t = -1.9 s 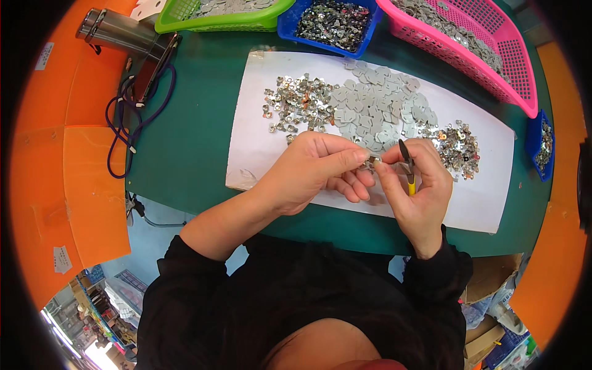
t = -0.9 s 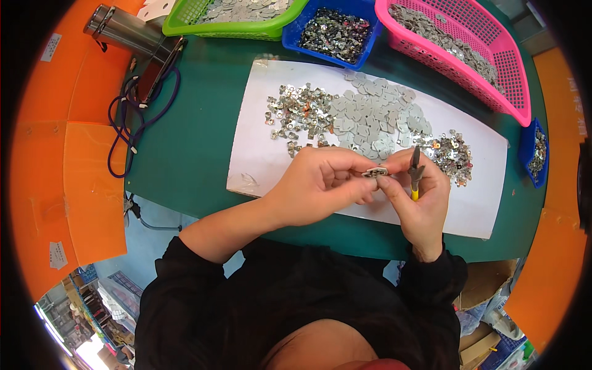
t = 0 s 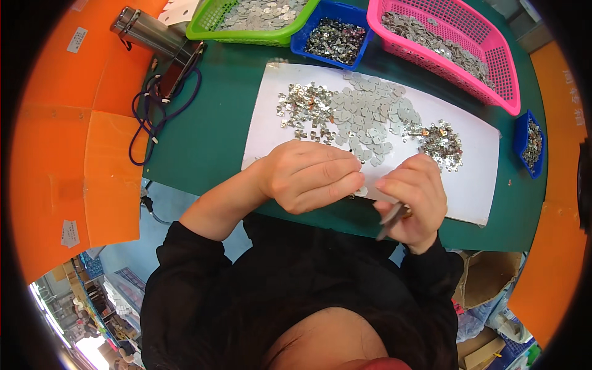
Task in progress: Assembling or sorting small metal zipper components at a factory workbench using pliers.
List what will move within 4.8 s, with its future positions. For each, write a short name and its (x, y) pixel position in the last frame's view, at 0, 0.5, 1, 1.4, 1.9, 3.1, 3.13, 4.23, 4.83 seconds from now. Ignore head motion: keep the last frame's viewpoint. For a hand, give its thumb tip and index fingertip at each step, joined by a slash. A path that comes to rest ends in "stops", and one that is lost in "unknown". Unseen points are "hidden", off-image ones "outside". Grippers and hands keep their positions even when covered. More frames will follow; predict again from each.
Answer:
yellow-handled pliers: (400, 213) (404, 202) (405, 231) (416, 190) (413, 199) (405, 199) (405, 199) (407, 176) (403, 182)
small grey metal component: (360, 190) (370, 187) (378, 197) (382, 176) (378, 187) (369, 197) (370, 198) (377, 169) (372, 175)
left hand: (345, 182)/(355, 174) (355, 185)/(366, 177) (372, 206)/(387, 191) (376, 182)/(383, 169) (367, 192)/(368, 179) (352, 192)/(357, 193) (353, 192)/(359, 192) (364, 173)/(366, 169) (362, 162)/(360, 169)
right hand: (373, 195)/(382, 183) (368, 189)/(382, 177) (378, 207)/(388, 202) (381, 186)/(395, 178) (373, 190)/(388, 180) (371, 194)/(379, 191) (371, 194)/(380, 191) (381, 171)/(386, 173) (391, 176)/(390, 178)

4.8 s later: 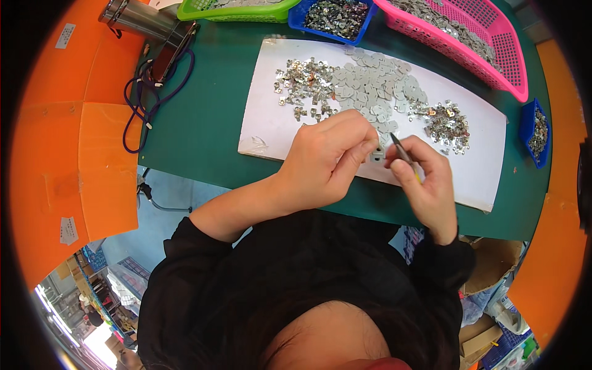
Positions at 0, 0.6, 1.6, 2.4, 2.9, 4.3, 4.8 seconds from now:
yellow-handled pliers: (410, 164) (416, 180) (416, 178) (414, 177) (412, 180) (399, 200) (395, 204)
small grey metal component: (377, 155) (375, 178) (373, 178) (373, 172) (373, 176) (381, 156) (375, 166)
left hand: (366, 141)/(364, 148) (370, 167)/(367, 168) (367, 166)/(366, 168) (368, 159)/(369, 164) (366, 161)/(369, 166) (362, 150)/(379, 137) (373, 180)/(386, 159)
right hand: (396, 156)/(395, 158) (398, 189)/(409, 179) (402, 191)/(412, 173) (399, 182)/(413, 178) (396, 184)/(407, 184) (399, 163)/(397, 160) (402, 172)/(395, 170)

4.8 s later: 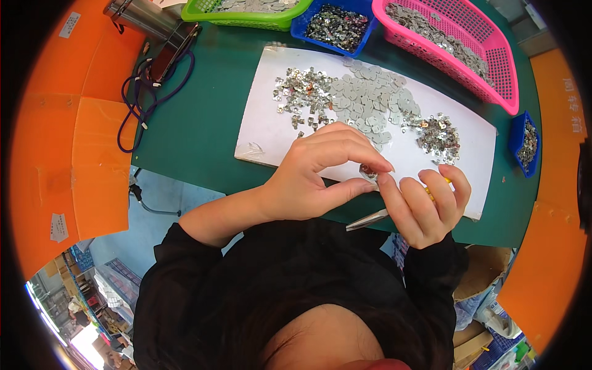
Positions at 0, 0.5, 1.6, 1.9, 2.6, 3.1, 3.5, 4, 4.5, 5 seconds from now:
yellow-handled pliers: (388, 212) (394, 202) (492, 87) (493, 91) (492, 94) (485, 105) (458, 107) (460, 105) (458, 111) (453, 111)
small grey metal component: (370, 175) (379, 164) hidden hidden hidden hidden hidden hidden hidden hidden
small grey metal component: hidden hidden hidden hidden hidden (454, 61) (435, 87) (434, 92) (432, 93) (426, 94)
small grey metal component: hidden hidden hidden hidden hidden (448, 73) (433, 98) hidden hidden hidden
left hand: (368, 188)/(381, 169) (363, 176)/(375, 152) (446, 37)/(446, 31) (441, 54)/(447, 52) (424, 48)/(428, 44) (448, 59)/(449, 59) (433, 85)/(434, 86) (436, 93)/(433, 91) (426, 84)/(426, 96) (425, 95)/(422, 94)
right hand: (395, 182)/(389, 179) (403, 169)/(399, 166) (487, 80)/(493, 80) (486, 85)/(493, 83) (487, 87)/(492, 84) (471, 90)/(477, 81) (446, 97)/(450, 88) (447, 94)/(446, 94) (439, 102)/(445, 91) (435, 103)/(443, 104)

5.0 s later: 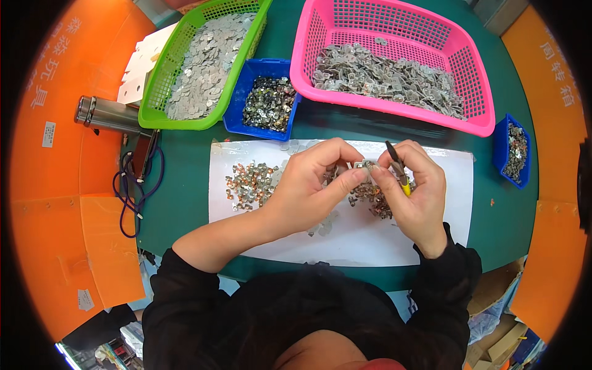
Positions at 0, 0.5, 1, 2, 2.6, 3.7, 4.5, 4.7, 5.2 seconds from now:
yellow-handled pliers: (401, 174) (387, 233) (368, 194) (367, 188) (371, 190) (361, 188) (359, 196) stops
small grey metal component: (364, 166) (357, 210) (333, 181) (336, 179) (335, 194) (332, 177) (334, 184) (335, 184) (331, 190)
left hand: (360, 171)/(359, 167) (353, 201)/(347, 219) (327, 182)/(325, 190) (325, 181)/(321, 179) (310, 194)/(323, 181) (323, 178)/(319, 182) (324, 187)/(320, 190) (324, 188)/(318, 193) (320, 188)/(314, 192)
right hand: (377, 171)/(387, 169) (380, 209)/(372, 209) (364, 195)/(365, 202) (352, 197)/(363, 193) (356, 203)/(377, 177) (353, 194)/(356, 189) (354, 192)/(347, 204) (352, 192)/(349, 206) (350, 198)/(352, 205)

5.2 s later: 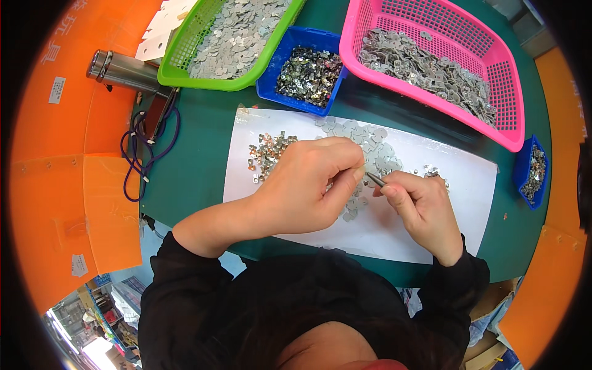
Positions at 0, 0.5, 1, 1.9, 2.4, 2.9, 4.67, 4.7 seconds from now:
yellow-handled pliers: (388, 188) (390, 184) (432, 192) (397, 200) (427, 178) (426, 175) (399, 191) (399, 190)
small grey metal component: (364, 175) (366, 168) (393, 174) hidden hidden hidden hidden hidden
small grey metal component: hidden hidden hidden (373, 174) (393, 160) (392, 173) (367, 164) (367, 164)
left hand: (356, 171)/(348, 175) (358, 169)/(349, 176) (390, 169)/(382, 189) (353, 114)/(398, 134) (378, 153)/(397, 139) (383, 174)/(391, 155) (361, 161)/(363, 160) (362, 161)/(364, 159)
right hand: (383, 186)/(380, 194) (389, 187)/(384, 193) (402, 184)/(403, 173) (387, 194)/(393, 176) (405, 173)/(406, 167) (401, 174)/(399, 171) (380, 199)/(388, 186) (384, 194)/(387, 186)

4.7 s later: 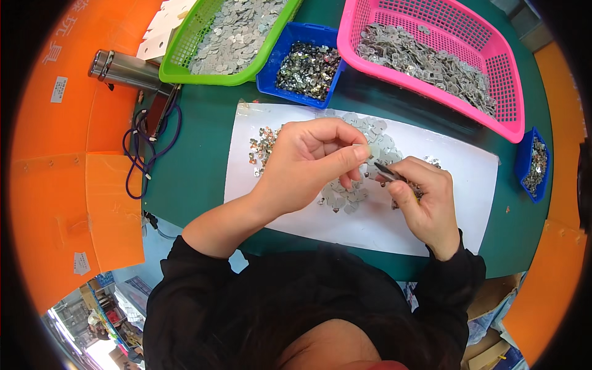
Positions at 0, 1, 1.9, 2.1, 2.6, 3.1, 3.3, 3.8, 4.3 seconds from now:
yellow-handled pliers: (401, 180) (394, 176) (387, 174) (387, 174) (386, 176) (391, 173) (434, 180) (436, 168) (433, 169)
small grey metal component: (367, 154) (370, 156) (367, 153) (367, 154) (369, 157) (371, 153) (384, 162) (397, 170) (396, 170)
left hand: (362, 151)/(365, 149) (361, 155)/(365, 153) (357, 152)/(360, 149) (359, 154)/(362, 149) (356, 159)/(360, 153) (364, 154)/(367, 150) (374, 154)/(379, 163) (391, 180)/(396, 159) (384, 178)/(386, 167)
right hand: (385, 184)/(388, 177) (384, 175)/(383, 176) (383, 173)/(381, 184) (384, 173)/(381, 186) (382, 173)/(382, 193) (382, 179)/(386, 179) (398, 178)/(406, 157) (408, 167)/(409, 168) (413, 167)/(412, 169)

